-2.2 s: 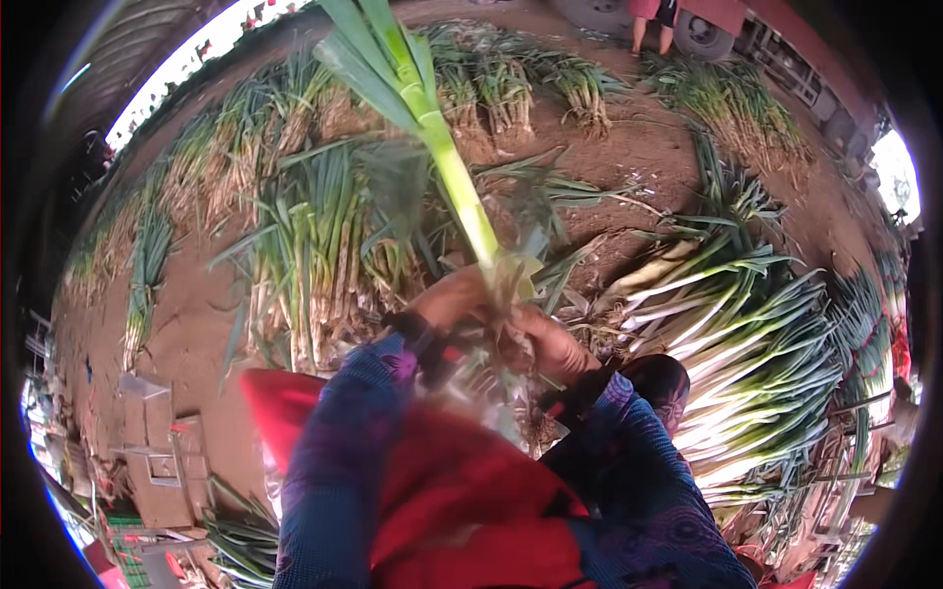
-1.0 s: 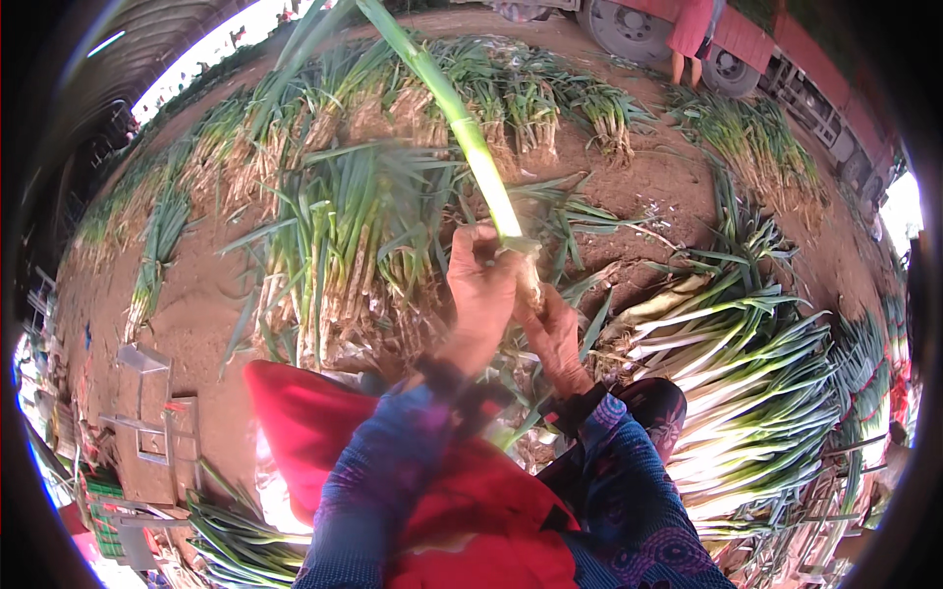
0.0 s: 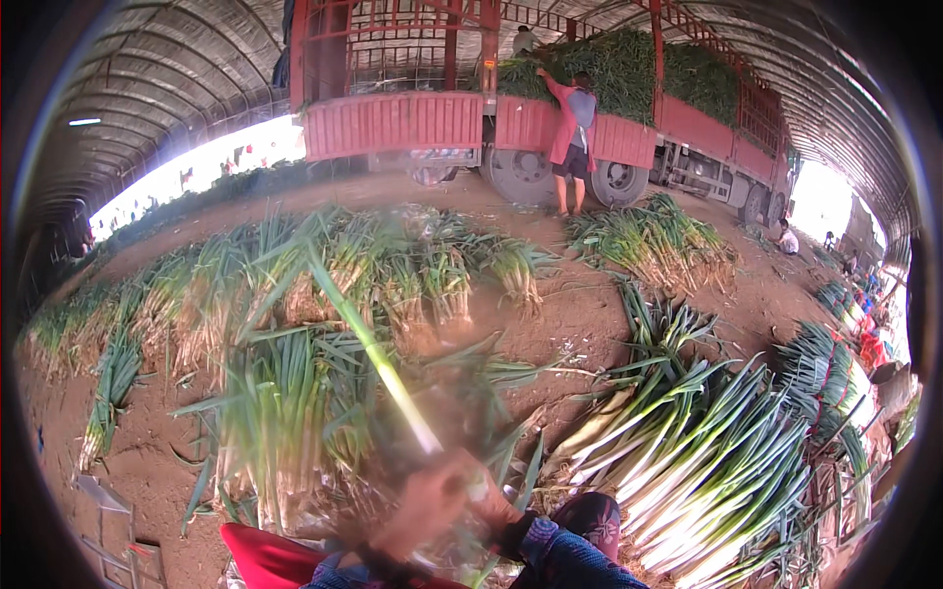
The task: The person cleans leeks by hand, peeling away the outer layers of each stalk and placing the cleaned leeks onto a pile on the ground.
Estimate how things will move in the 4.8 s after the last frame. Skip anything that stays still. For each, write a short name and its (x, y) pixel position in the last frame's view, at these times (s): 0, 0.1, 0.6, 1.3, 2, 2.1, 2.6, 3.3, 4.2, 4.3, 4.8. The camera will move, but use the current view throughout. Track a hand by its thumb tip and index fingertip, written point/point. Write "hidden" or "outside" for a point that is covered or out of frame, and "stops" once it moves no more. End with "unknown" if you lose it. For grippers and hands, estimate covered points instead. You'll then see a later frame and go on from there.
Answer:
leek with green leaves: (380, 368) (386, 380) (332, 426) (271, 436) (313, 416) (337, 406) (361, 412) (366, 409) (320, 433) (310, 440) (344, 438)
left hand: (459, 488)/(464, 474) (429, 473)/(431, 458) (346, 413)/(351, 425) (222, 403)/(238, 415) (287, 393)/(316, 402) (312, 388)/(343, 397) (331, 385)/(372, 400) (359, 400)/(382, 413) (306, 398)/(319, 414) (289, 403)/(302, 416) (335, 402)/(352, 425)
right hand: (444, 486)/(438, 450) (446, 478)/(437, 465) (422, 518)/(409, 495) (627, 402)/(614, 404) (434, 499)/(423, 476) (435, 489)/(429, 474) (436, 487)/(441, 476) (440, 489)/(439, 485) (491, 443)/(479, 443) (513, 430)/(504, 434) (426, 493)/(415, 481)

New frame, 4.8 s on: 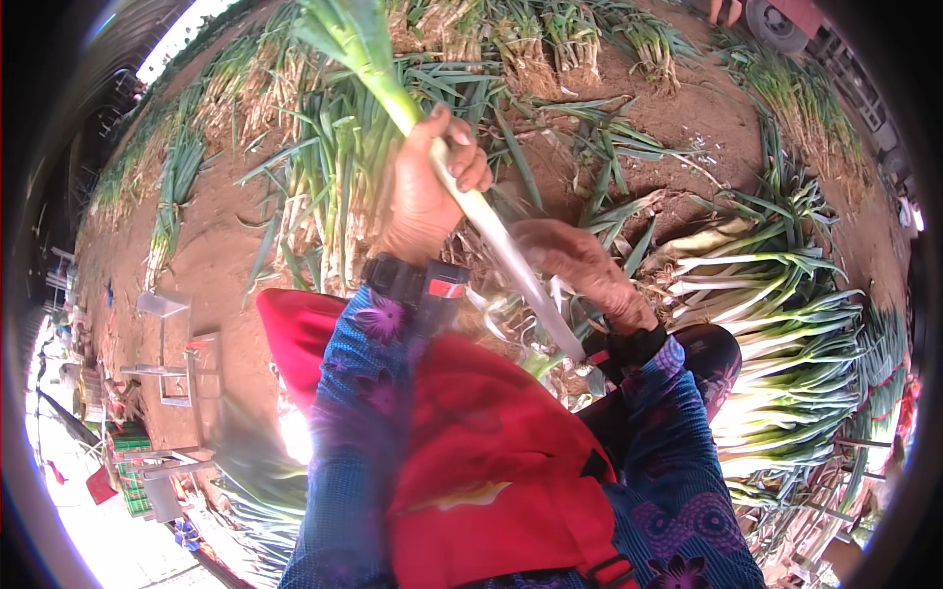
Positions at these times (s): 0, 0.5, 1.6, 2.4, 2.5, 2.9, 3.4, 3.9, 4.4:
leek with green leaves: (439, 159) (487, 162) (352, 174) (437, 149) (433, 151) (419, 163) (377, 182) (331, 193) (591, 119)
left hand: (433, 108)/(455, 142) (494, 123)/(516, 159) (314, 106)/(352, 112) (449, 114)/(438, 124) (445, 114)/(431, 126) (421, 122)/(402, 134) (343, 141)/(346, 145) (301, 149)/(313, 155) (618, 102)/(631, 105)
right hand: (535, 254)/(524, 235) (547, 279)/(530, 267) (645, 231)/(641, 231) (506, 278)/(516, 260) (504, 277)/(515, 262) (504, 258)/(515, 253) (596, 236)/(582, 231) (630, 235)/(633, 221) (567, 327)/(564, 306)

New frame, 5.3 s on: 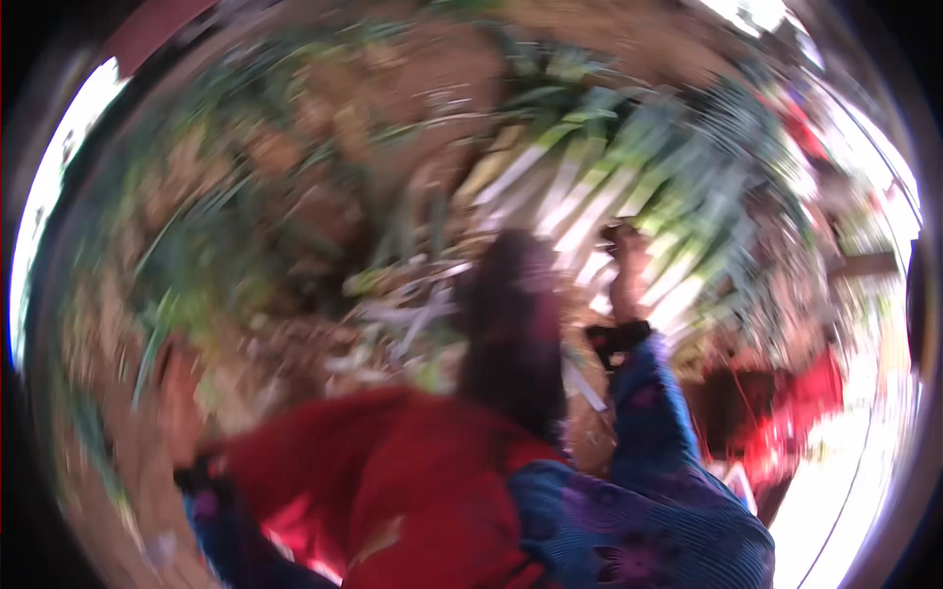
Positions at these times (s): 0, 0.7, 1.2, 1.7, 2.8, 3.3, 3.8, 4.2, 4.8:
leek with green leaves: hidden hidden hidden (193, 305) (303, 259) (298, 240) (275, 274) (271, 297) (265, 282)
left hand: (174, 375)/(178, 343) (142, 377)/(137, 372) (138, 388)/(140, 381) (137, 390)/(141, 382) (235, 322)/(247, 319) (271, 238)/(275, 231) (292, 276)/(274, 264) (293, 301)/(267, 283) (278, 304)/(258, 285)
right hand: (620, 232)/(611, 226) (269, 324)/(267, 329) (237, 363)/(239, 363) (200, 336)/(205, 348) (394, 295)/(392, 306) (390, 305)/(391, 283) (323, 288)/(324, 271) (311, 309)/(306, 296) (311, 311)/(304, 303)

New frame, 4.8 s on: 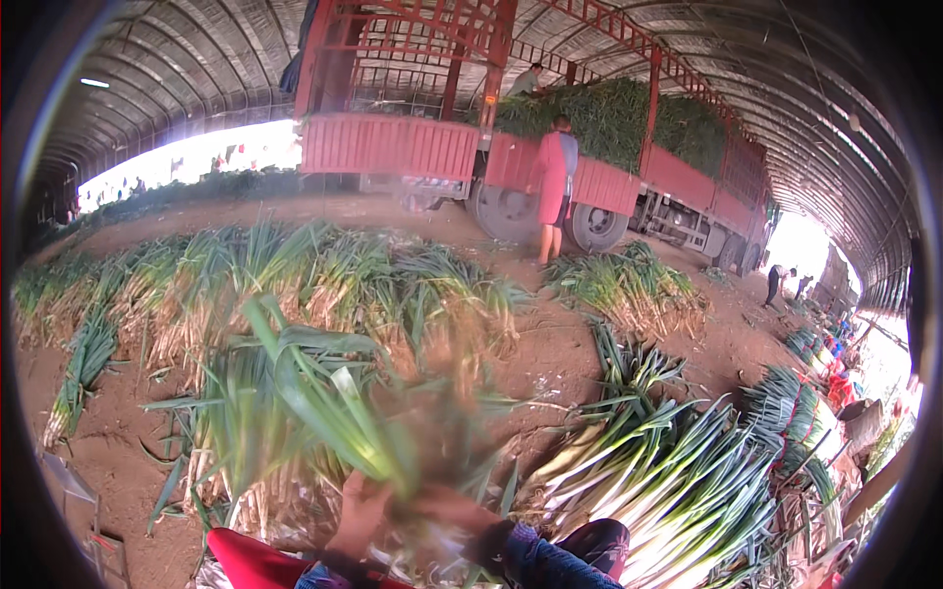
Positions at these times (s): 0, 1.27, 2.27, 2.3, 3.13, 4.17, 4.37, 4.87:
leek with green leaves: (386, 464) (386, 450) (262, 419) (267, 417) (315, 441) (306, 417) (289, 412) (369, 416)
left hand: (395, 486)/(386, 464) (367, 464)/(396, 466) (233, 408)/(256, 406) (248, 407)/(271, 407) (309, 434)/(305, 428) (275, 391)/(274, 392) (263, 383)/(265, 383) (363, 419)/(369, 411)
right hand: (410, 504)/(398, 494) (388, 499)/(385, 505) (482, 526)/(487, 520) (475, 522)/(480, 515) (400, 535)/(401, 518) (449, 546)/(442, 533) (471, 508)/(472, 497) (423, 508)/(421, 509)

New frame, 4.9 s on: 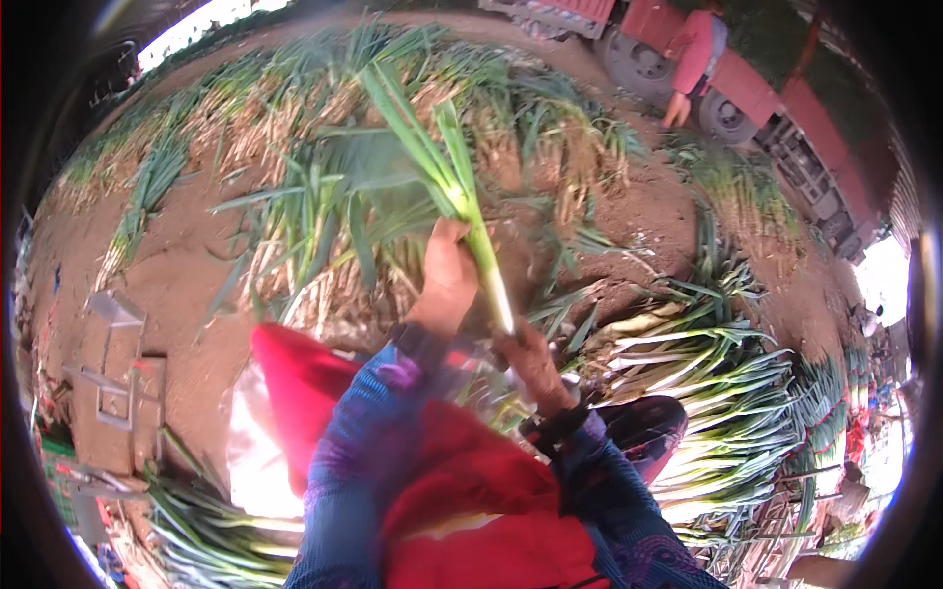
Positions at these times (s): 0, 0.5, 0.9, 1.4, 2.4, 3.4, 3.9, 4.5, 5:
leek with green leaves: (469, 218) (473, 243) (484, 243) (506, 225) (505, 207) (489, 220) (485, 228) (508, 243) (444, 224)
left hand: (461, 219)/(470, 212) (471, 259)/(477, 244) (482, 258)/(488, 235) (494, 240)/(500, 229) (509, 248)/(516, 260) (494, 286)/(487, 265) (496, 300)/(484, 286) (507, 366)/(503, 355) (468, 251)/(479, 250)
right hand: (500, 336)/(494, 336) (499, 351)/(510, 344) (502, 349)/(505, 340) (517, 342)/(511, 340) (532, 338)/(503, 347) (513, 319)/(491, 319) (510, 325)/(496, 328) (529, 311)/(502, 320) (492, 348)/(474, 349)

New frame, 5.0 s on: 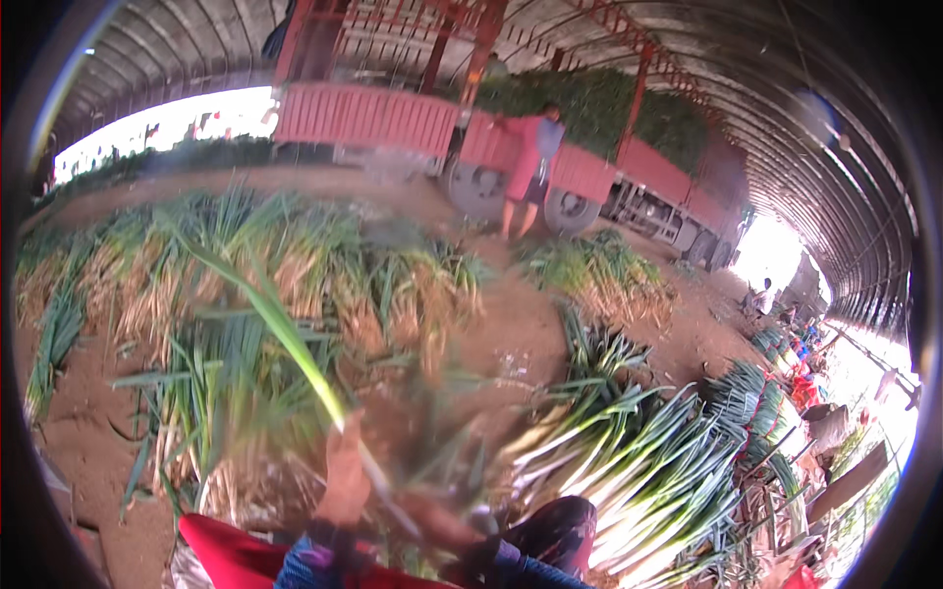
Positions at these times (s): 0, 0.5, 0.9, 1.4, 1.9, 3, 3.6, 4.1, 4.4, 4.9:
leek with green leaves: (327, 398) (346, 403) (347, 408) (333, 407) (332, 415) (303, 422) (310, 427) (302, 423) (298, 424) (276, 402)
left hand: (351, 420)/(362, 416) (371, 425)/(367, 420) (374, 429)/(376, 439) (363, 418)/(374, 436) (374, 422)/(375, 430) (317, 404)/(337, 413) (318, 401)/(336, 419) (306, 396)/(322, 410) (276, 395)/(304, 407) (250, 362)/(253, 369)
right hand: (398, 497)/(383, 501) (394, 504)/(390, 492) (393, 510)/(390, 505) (398, 506)/(389, 496) (407, 499)/(398, 497) (397, 512)/(381, 495) (384, 524)/(377, 512) (383, 521)/(378, 509) (386, 528)/(380, 513) (490, 465)/(474, 460)

